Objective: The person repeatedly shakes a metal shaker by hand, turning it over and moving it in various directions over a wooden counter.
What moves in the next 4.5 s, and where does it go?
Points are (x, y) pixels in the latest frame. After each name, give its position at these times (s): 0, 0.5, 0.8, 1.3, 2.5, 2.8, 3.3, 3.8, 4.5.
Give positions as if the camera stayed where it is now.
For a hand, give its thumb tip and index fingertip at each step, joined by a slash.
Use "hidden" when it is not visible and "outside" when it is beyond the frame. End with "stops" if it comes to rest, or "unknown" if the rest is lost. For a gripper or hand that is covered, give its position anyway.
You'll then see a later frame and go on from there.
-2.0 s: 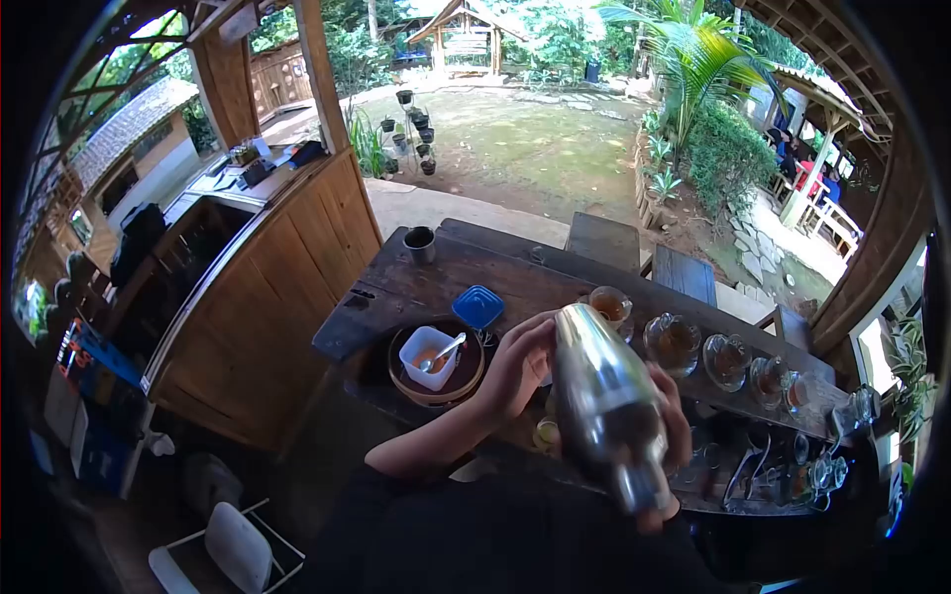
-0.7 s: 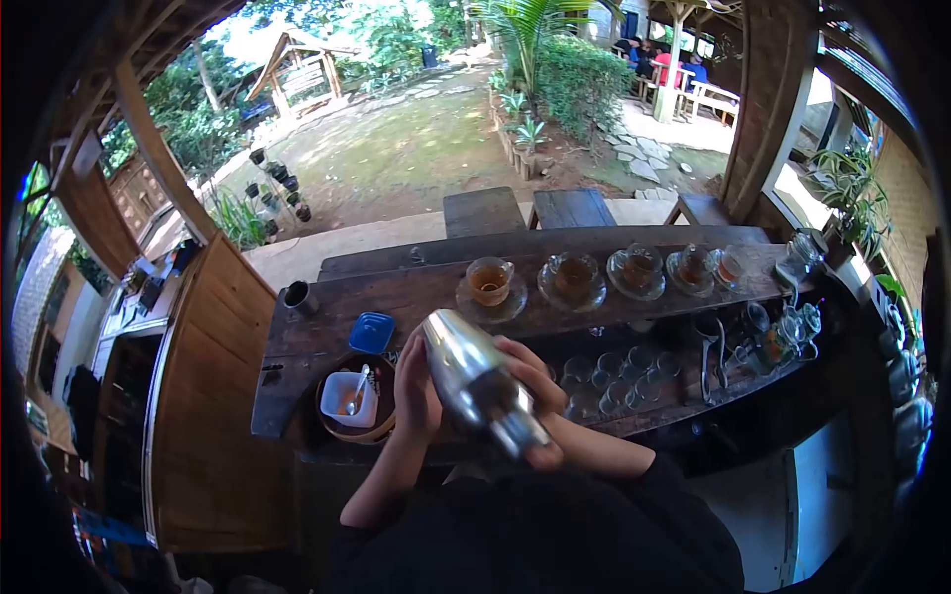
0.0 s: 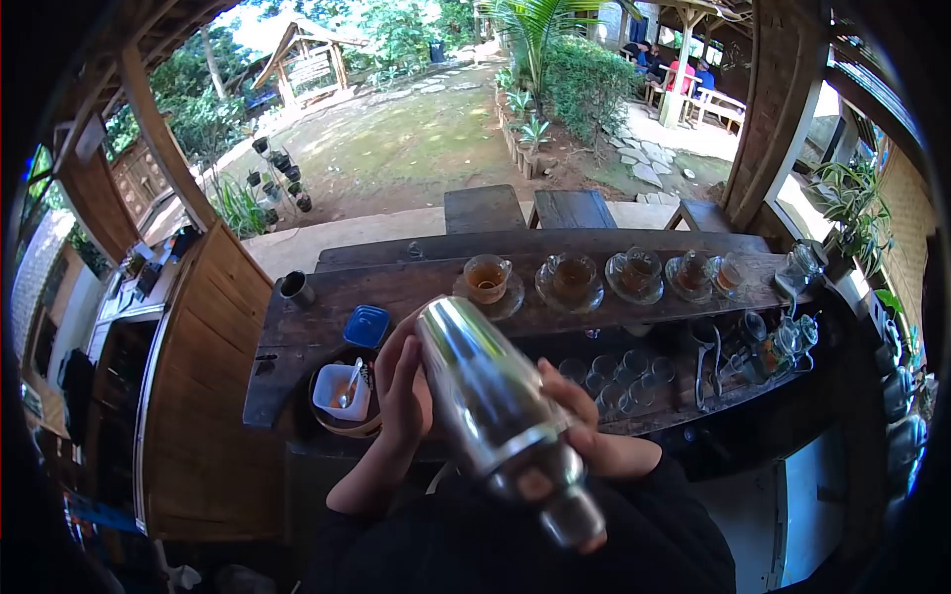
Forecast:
stainless steel cocktail shaker: (495, 407) (493, 419) (546, 401) (580, 416) (562, 345) (562, 342) (579, 412) (570, 406) (528, 394)
left hand: (409, 339)/(432, 310) (410, 365)/(434, 340) (443, 396)/(439, 347) (574, 506)/(593, 539) (562, 397)/(572, 389) (562, 400)/(587, 397) (574, 480)/(573, 534) (575, 467)/(596, 507) (548, 456)/(564, 499)
right hand: (510, 484)/(555, 423) (493, 456)/(590, 468) (533, 491)/(632, 345) (641, 358)/(540, 335) (607, 308)/(544, 305) (597, 300)/(530, 303) (651, 380)/(541, 340) (616, 329)/(522, 339) (564, 318)/(476, 338)

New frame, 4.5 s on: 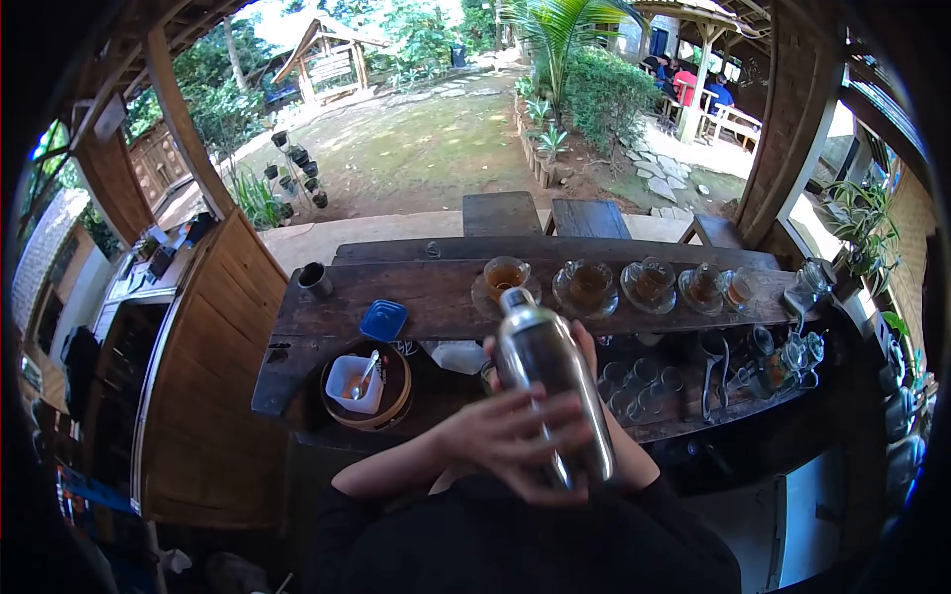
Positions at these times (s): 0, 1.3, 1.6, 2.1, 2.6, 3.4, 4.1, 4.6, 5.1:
stainless steel cocktail shaker: (550, 386) (579, 404) (568, 376) (575, 378) (566, 334) (582, 370) (577, 341) (575, 397) (562, 340)
left hand: (566, 449)/(582, 489) (574, 474)/(593, 522) (582, 454)/(601, 461) (574, 442)/(591, 457) (573, 395)/(587, 365) (597, 416)/(610, 441) (595, 410)/(620, 417) (585, 431)/(615, 460) (583, 408)/(603, 407)
right hand: (586, 316)/(502, 330) (651, 348)/(540, 331) (619, 316)/(534, 315) (625, 320)/(542, 306) (607, 294)/(554, 294) (632, 306)/(545, 295) (619, 281)/(537, 281) (627, 318)/(532, 324) (596, 294)/(534, 300)

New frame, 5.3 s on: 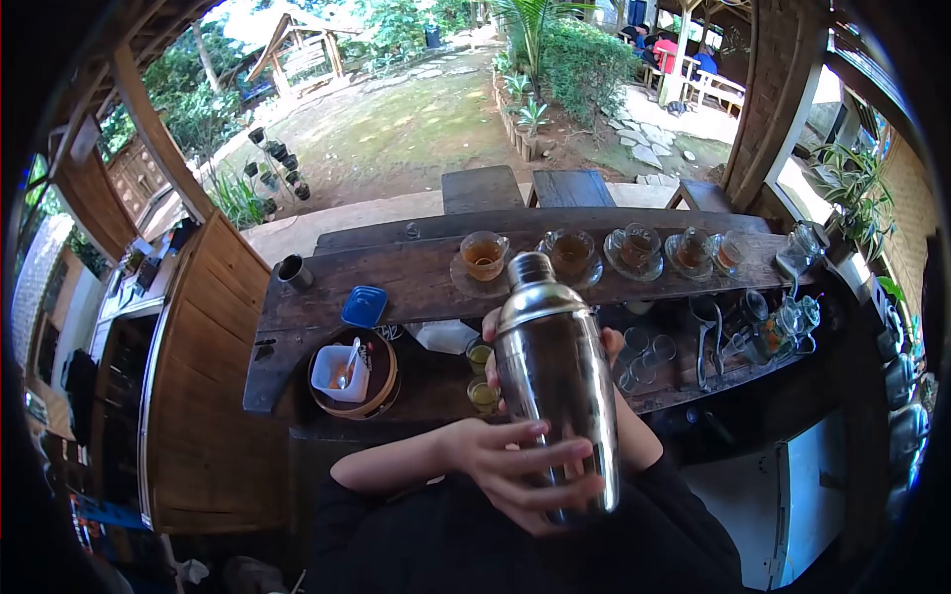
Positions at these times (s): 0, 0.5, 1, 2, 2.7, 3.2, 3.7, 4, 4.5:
stainless steel cocktail shaker: (554, 389) (531, 311) (546, 325) (519, 373) (432, 322) (398, 311) (384, 280) (367, 274) (360, 299)
left hand: (570, 462)/(586, 503) (561, 379)/(570, 351) (565, 368)/(563, 327) (440, 306)/(471, 289) (381, 290)/(409, 273) (360, 261)/(391, 255) (367, 252)/(394, 250) (354, 247)/(377, 246) (359, 267)/(382, 262)
right hand: (618, 306)/(501, 308) (561, 266)/(494, 282) (585, 273)/(512, 271) (549, 484)/(580, 354) (407, 355)/(455, 276) (364, 339)/(429, 294) (371, 338)/(383, 256) (357, 333)/(364, 252) (330, 349)/(318, 274)

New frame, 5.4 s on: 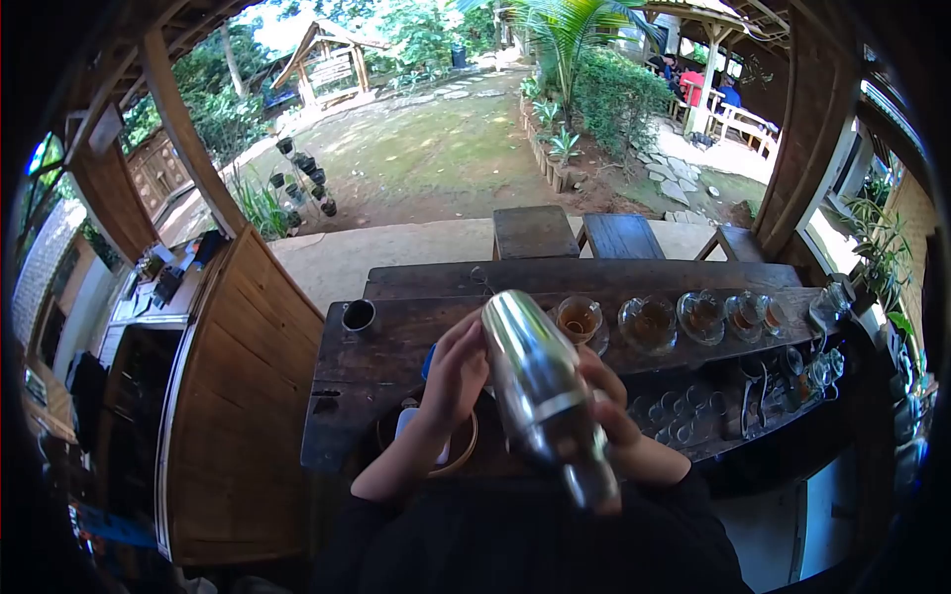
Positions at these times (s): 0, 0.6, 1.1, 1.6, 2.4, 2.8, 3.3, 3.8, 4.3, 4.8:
stainless steel cocktail shaker: (541, 389) (563, 364) (559, 413) (534, 366) (508, 376) (507, 413) (488, 374) (499, 371) (512, 411) (540, 418)
left hand: (480, 323)/(505, 307) (489, 328)/(510, 307) (498, 337)/(517, 309) (486, 323)/(509, 318) (473, 332)/(515, 336) (468, 357)/(503, 341) (512, 394)/(467, 329) (524, 383)/(479, 315) (532, 432)/(487, 412) (544, 435)/(521, 409)
right hand: (558, 424)/(575, 368) (531, 412)/(614, 388) (547, 429)/(595, 413) (519, 407)/(588, 382) (503, 429)/(528, 365) (500, 435)/(523, 371) (484, 416)/(504, 369) (535, 390)/(496, 391) (571, 344)/(522, 342) (581, 340)/(518, 331)

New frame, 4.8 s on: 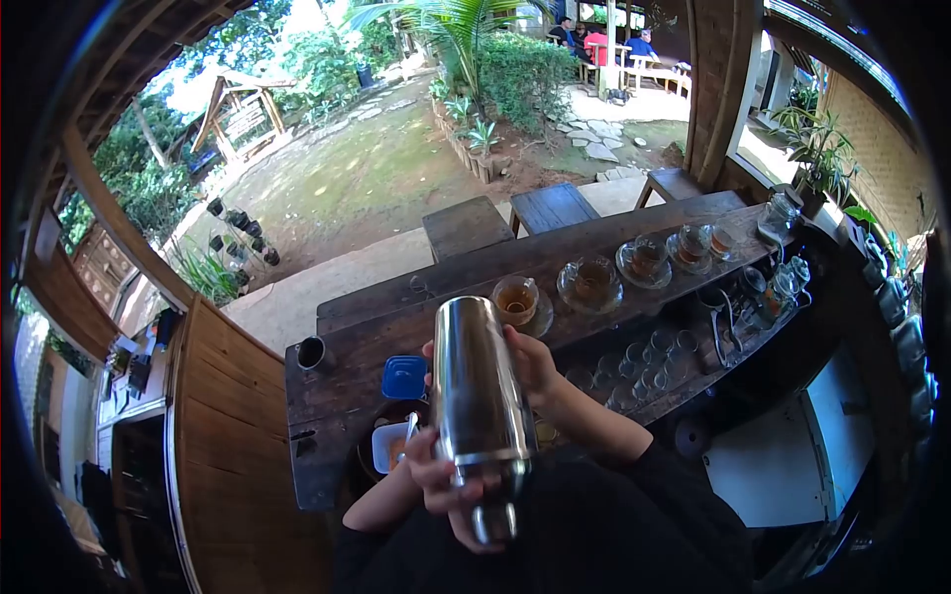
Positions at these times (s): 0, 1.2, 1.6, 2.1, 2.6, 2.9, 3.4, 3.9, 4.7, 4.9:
stainless steel cocktail shaker: (478, 404) (438, 372) (459, 371) (446, 338) (443, 340) (456, 335) (441, 346) (471, 387) (467, 392) (449, 341)
left hand: (489, 419)/(446, 399) (481, 401)/(436, 427) (474, 435)/(483, 445) (447, 375)/(448, 364) (471, 397)/(483, 392) (474, 374)/(482, 370) (466, 386)/(472, 388) (514, 461)/(524, 470) (493, 442)/(499, 440) (473, 386)/(474, 376)
right hand: (499, 318)/(441, 327) (481, 311)/(437, 322) (485, 307)/(439, 319) (476, 307)/(438, 318) (471, 298)/(426, 314) (475, 308)/(435, 323) (468, 304)/(427, 322) (470, 309)/(416, 333) (459, 305)/(406, 332) (472, 313)/(437, 327)

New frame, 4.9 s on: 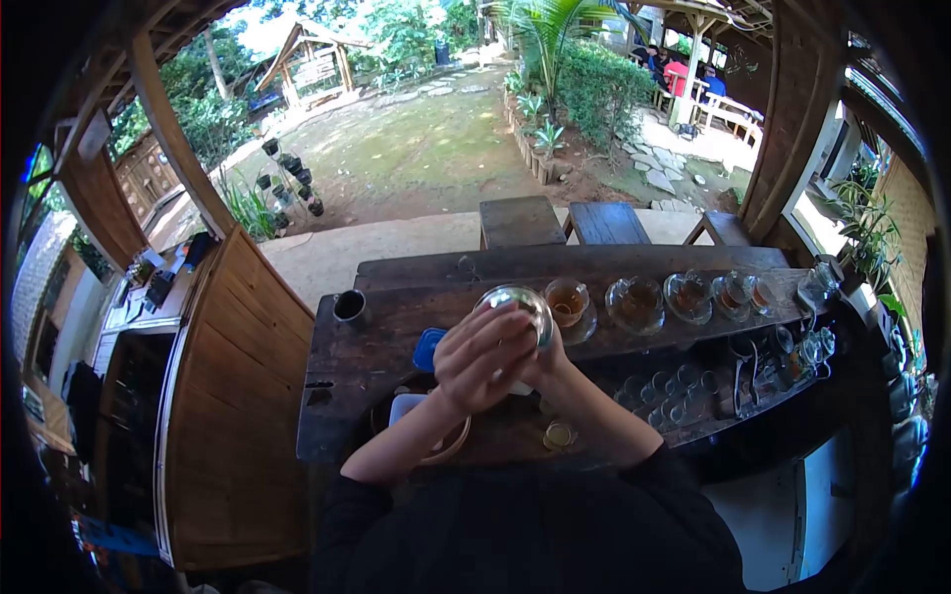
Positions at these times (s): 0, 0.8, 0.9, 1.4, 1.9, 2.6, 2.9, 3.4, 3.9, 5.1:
stainless steel cocktail shaker: (514, 322) (520, 327) (522, 348) (530, 380) (518, 341) (528, 380) (518, 337) (536, 366) (537, 346) (524, 369)
left hand: (533, 371)/(541, 359) (531, 380)/(545, 371) (535, 434)/(544, 437) (539, 469)/(553, 488) (528, 408)/(539, 403) (538, 439)/(556, 423) (530, 400)/(535, 395) (556, 448)/(575, 461) (554, 415)/(562, 423) (537, 380)/(552, 364)
right hand: (534, 303)/(499, 307) (541, 305)/(499, 308) (547, 296)/(494, 305) (546, 296)/(484, 309) (535, 292)/(490, 302) (538, 303)/(482, 316) (545, 297)/(502, 301) (545, 298)/(492, 309) (552, 288)/(504, 292) (541, 290)/(482, 296)

